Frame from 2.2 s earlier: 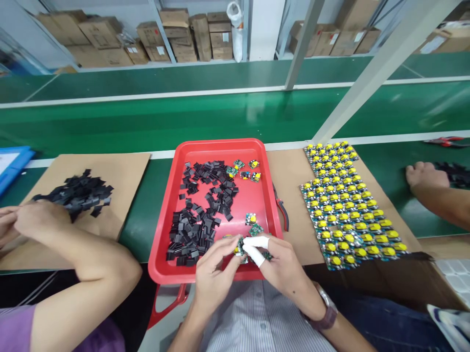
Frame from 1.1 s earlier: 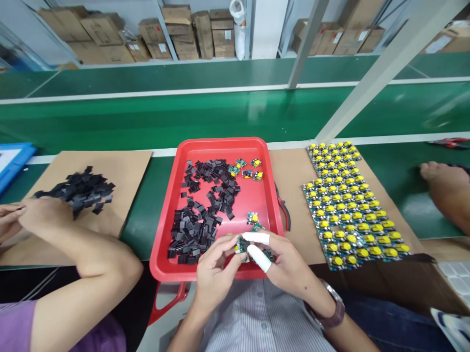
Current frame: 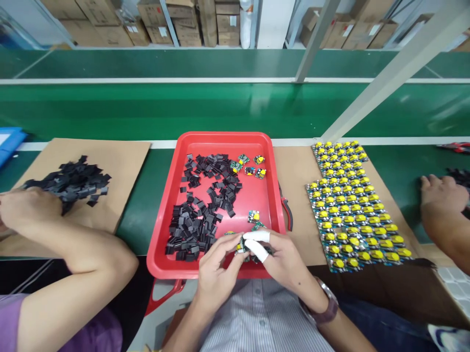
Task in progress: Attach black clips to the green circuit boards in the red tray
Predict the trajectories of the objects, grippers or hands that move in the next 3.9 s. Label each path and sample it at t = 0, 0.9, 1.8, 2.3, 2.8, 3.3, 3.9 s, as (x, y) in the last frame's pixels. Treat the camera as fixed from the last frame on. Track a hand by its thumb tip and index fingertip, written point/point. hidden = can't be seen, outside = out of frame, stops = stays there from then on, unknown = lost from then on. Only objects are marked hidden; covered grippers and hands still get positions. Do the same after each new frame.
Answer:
green circuit board with yellow disc: (242, 244) (237, 242) (237, 245) (235, 235) (245, 157) (238, 156) hidden
left hand: (243, 252)/(244, 238) (240, 252)/(236, 235) (238, 251)/(240, 236) (233, 237)/(240, 226) (252, 157)/(251, 150) (245, 158)/(242, 150) (238, 220)/(246, 211)
right hand: (251, 246)/(243, 241) (245, 255)/(240, 240) (248, 251)/(244, 232) (246, 255)/(241, 227) (263, 236)/(255, 225) (261, 225)/(252, 216) (247, 192)/(234, 186)

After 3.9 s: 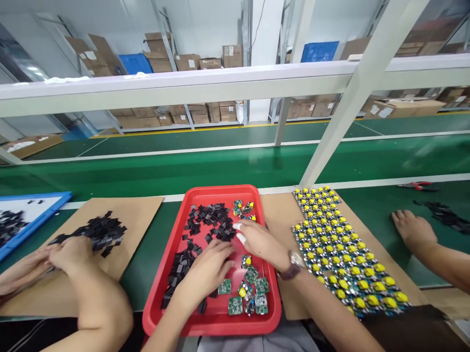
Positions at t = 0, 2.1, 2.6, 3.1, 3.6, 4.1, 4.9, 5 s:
green circuit board with yellow disc: (247, 261) (247, 261) (247, 261) (236, 262) (233, 274) (236, 278) stops
small black clip: hidden hidden (252, 236) (245, 262) (242, 270) (241, 274) stops
left hand: (235, 264)/(243, 255) (223, 310)/(226, 281) (233, 279)/(248, 262) (232, 267)/(234, 247) (230, 283)/(231, 265) (240, 291)/(235, 280) (238, 291)/(239, 283) (237, 291)/(239, 282)
right hand: (243, 236)/(232, 231) (210, 205)/(210, 199) (256, 237)/(250, 230) (251, 263)/(247, 257) (246, 272)/(243, 265) (244, 279)/(242, 276) (247, 285)/(243, 284) (247, 283)/(243, 284)

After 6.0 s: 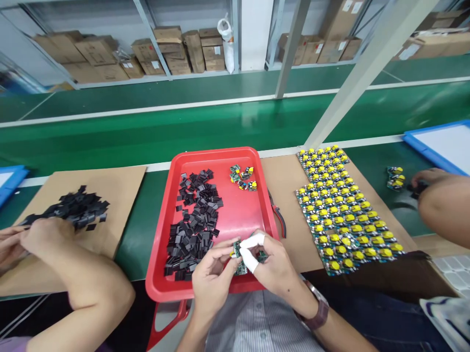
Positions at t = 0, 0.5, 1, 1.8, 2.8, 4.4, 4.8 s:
green circuit board with yellow disc: (236, 250) (240, 254) (233, 248) (227, 252) (231, 245) (198, 251) (188, 259)
small black clip: (241, 248) (241, 250) (240, 243) (229, 247) (233, 239) hidden hidden
left hand: (238, 258)/(237, 252) (238, 262)/(240, 256) (234, 258)/(228, 239) (228, 258)/(223, 244) (234, 247)/(234, 232) (199, 255)/(201, 237) (184, 262)/(195, 244)
right hand: (244, 251)/(242, 251) (244, 256)/(242, 252) (240, 258)/(241, 239) (235, 261)/(226, 249) (242, 253)/(234, 239) (224, 222)/(218, 222) unknown

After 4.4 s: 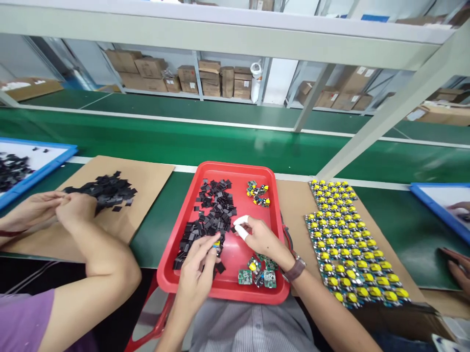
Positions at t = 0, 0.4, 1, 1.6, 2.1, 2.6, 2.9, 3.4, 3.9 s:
green circuit board with yellow disc: (216, 245) (207, 251) (220, 247) (235, 248) (245, 256) (250, 261) (250, 256) (252, 261) (253, 262)
small black clip: (234, 228) (233, 233) (231, 243) (251, 247) (255, 252) (258, 252) (260, 250) (257, 255) (257, 258)
left hand: (215, 251)/(218, 235) (201, 254)/(211, 240) (227, 246)/(231, 250) (234, 255)/(237, 239) (248, 263)/(245, 244) (252, 268)/(248, 248) (249, 262)/(243, 252) (254, 270)/(248, 270) (254, 272)/(249, 273)

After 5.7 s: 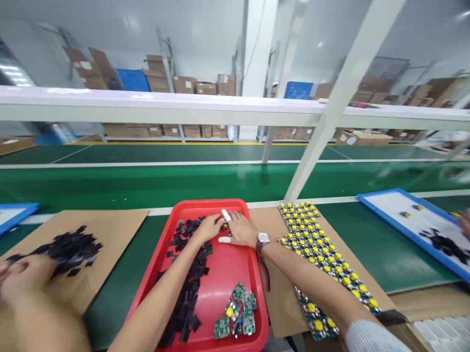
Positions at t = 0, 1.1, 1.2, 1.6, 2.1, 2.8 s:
bunch of green and yellow circuit boards: (226, 227) (224, 224) (225, 222) (235, 210) (238, 211) (229, 223)
small bunch of green and yellow circuit boards: hidden hidden hidden (225, 220) (217, 220) (199, 213)
right hand: (219, 240)/(223, 212) (218, 225)/(220, 217) (220, 227)/(221, 219) (227, 205)/(229, 204) (232, 206)/(231, 206) (228, 227)/(228, 222)

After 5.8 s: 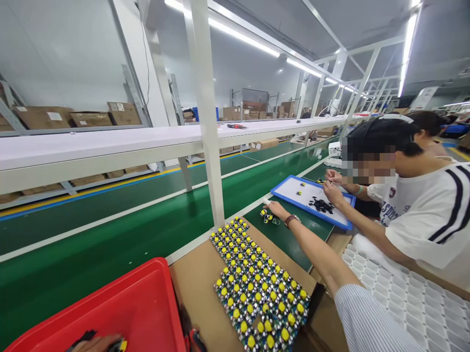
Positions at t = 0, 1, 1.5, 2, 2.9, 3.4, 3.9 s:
right hand: (258, 204)/(259, 201) (260, 216)/(259, 209) (269, 208)/(270, 202) (236, 240)/(232, 236) outside unknown

